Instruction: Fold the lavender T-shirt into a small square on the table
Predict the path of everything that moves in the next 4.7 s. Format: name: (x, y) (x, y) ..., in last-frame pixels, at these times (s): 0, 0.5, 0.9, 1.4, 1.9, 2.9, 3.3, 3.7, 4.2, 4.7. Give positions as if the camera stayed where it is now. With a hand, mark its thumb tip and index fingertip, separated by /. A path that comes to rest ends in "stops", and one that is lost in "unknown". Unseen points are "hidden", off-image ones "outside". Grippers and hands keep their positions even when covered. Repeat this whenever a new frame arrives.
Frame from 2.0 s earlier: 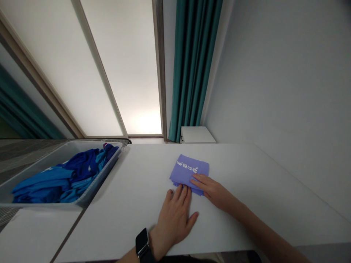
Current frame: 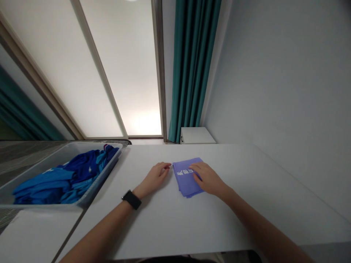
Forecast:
lavender T-shirt: (191, 176) (194, 176) (194, 177) (194, 177) (194, 178) (188, 177) (176, 172) stops
left hand: (168, 169)/(172, 166) (172, 166)/(175, 166) (170, 163)/(173, 165) (174, 165)/(172, 167) (174, 165)/(172, 167) (184, 187)/(189, 180) (179, 178)/(181, 168) (178, 182)/(180, 168) (160, 188)/(162, 173) (165, 187)/(166, 184)
right hand: (194, 173)/(188, 169) (179, 183)/(175, 172) (179, 185)/(173, 174) (181, 185)/(175, 172) (180, 189)/(174, 176) (198, 173)/(191, 167) (195, 188)/(185, 182) (199, 191)/(185, 189) (188, 189)/(184, 187) (177, 186)/(177, 183)

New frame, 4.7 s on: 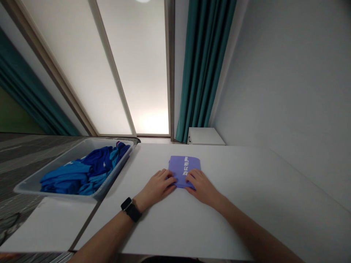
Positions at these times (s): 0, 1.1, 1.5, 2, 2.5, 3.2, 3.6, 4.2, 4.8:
left hand: (175, 187)/(176, 184) (182, 187)/(179, 186) (180, 185)/(177, 185) (168, 186)/(169, 182) (169, 187)/(169, 183) (167, 182)/(165, 184) (161, 180)/(167, 180) (162, 189)/(170, 187) (162, 190)/(170, 187)
right hand: (186, 187)/(186, 184) (194, 186)/(188, 186) (190, 186)/(189, 189) (193, 186)/(190, 191) (184, 187)/(181, 189) (170, 184)/(170, 181) (173, 180)/(172, 180) (171, 183)/(172, 182) (172, 178)/(172, 181)

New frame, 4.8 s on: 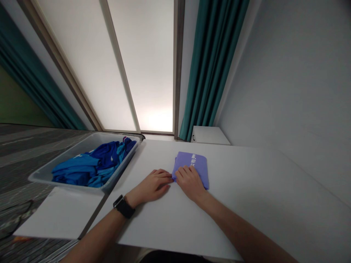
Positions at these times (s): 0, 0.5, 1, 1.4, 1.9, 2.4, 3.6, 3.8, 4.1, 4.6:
lavender T-shirt: (191, 169) (190, 169) (190, 169) (191, 168) (191, 169) (190, 174) (191, 177) (191, 177) (192, 177) (194, 175)
left hand: (168, 186)/(176, 184) (173, 183)/(175, 177) (173, 181)/(177, 179) (177, 173)/(178, 173) (196, 177)/(195, 162) (185, 182)/(186, 168) (196, 177)/(198, 163) (198, 186)/(197, 166) (194, 185)/(194, 165) (184, 168)/(187, 156)
right hand: (177, 175)/(178, 178) (187, 183)/(180, 177) (197, 187)/(187, 179) (197, 192)/(186, 183) (198, 178)/(194, 165) (200, 180)/(195, 170) (196, 178)/(193, 165) (199, 179)/(197, 166) (202, 178)/(200, 165) (214, 172)/(208, 163)

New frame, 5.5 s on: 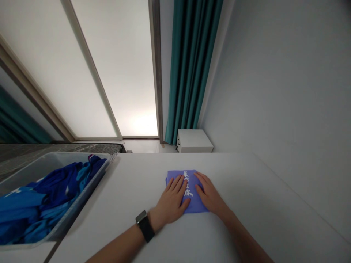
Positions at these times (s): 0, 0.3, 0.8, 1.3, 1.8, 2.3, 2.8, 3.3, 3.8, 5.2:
lavender T-shirt: (186, 191) (192, 187) (192, 187) (207, 179) (222, 171) (231, 168) (231, 168) (230, 169) (230, 169) (235, 165)
left hand: (189, 200)/(189, 181) (193, 191)/(194, 175) (182, 197)/(186, 177) (200, 187)/(202, 171) (215, 177)/(216, 164) (235, 172)/(232, 161) (241, 174)/(236, 160) (245, 172)/(239, 158) (247, 172)/(243, 157) (227, 177)/(228, 161)
right hand: (198, 185)/(193, 173) (202, 183)/(199, 172) (192, 193)/(192, 177) (210, 183)/(207, 169) (239, 172)/(233, 165) (240, 163)/(232, 156) (246, 153)/(236, 150) (248, 155)/(238, 152) (243, 160)/(235, 155) (279, 157)/(258, 152)

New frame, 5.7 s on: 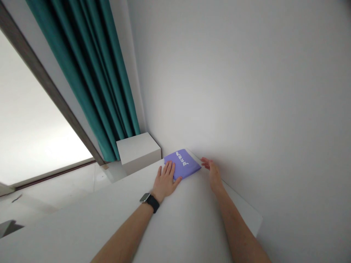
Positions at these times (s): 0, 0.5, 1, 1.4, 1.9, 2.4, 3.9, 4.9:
left hand: (180, 177)/(176, 164) (163, 171)/(166, 162) (175, 176)/(176, 167) (176, 175)/(178, 166) (167, 158)/(167, 154) (169, 155)/(172, 155) (185, 169)/(179, 156) (188, 175)/(185, 160)
right hand: (210, 160)/(201, 158) (194, 171)/(192, 168) (192, 175)/(191, 167) (194, 174)/(193, 166) (195, 174)/(195, 167) (194, 174)/(191, 170) (190, 171)/(186, 164) (200, 171)/(195, 165)

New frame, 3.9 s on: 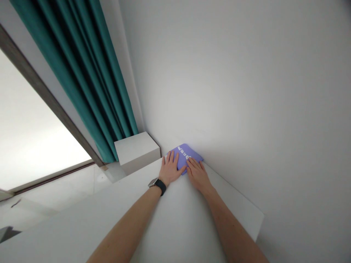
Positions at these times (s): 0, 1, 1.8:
left hand: (185, 167)/(178, 154) (187, 172)/(184, 157) (176, 190)/(180, 175)
right hand: (189, 168)/(186, 161) (199, 167)/(195, 162) (197, 174)/(191, 169)

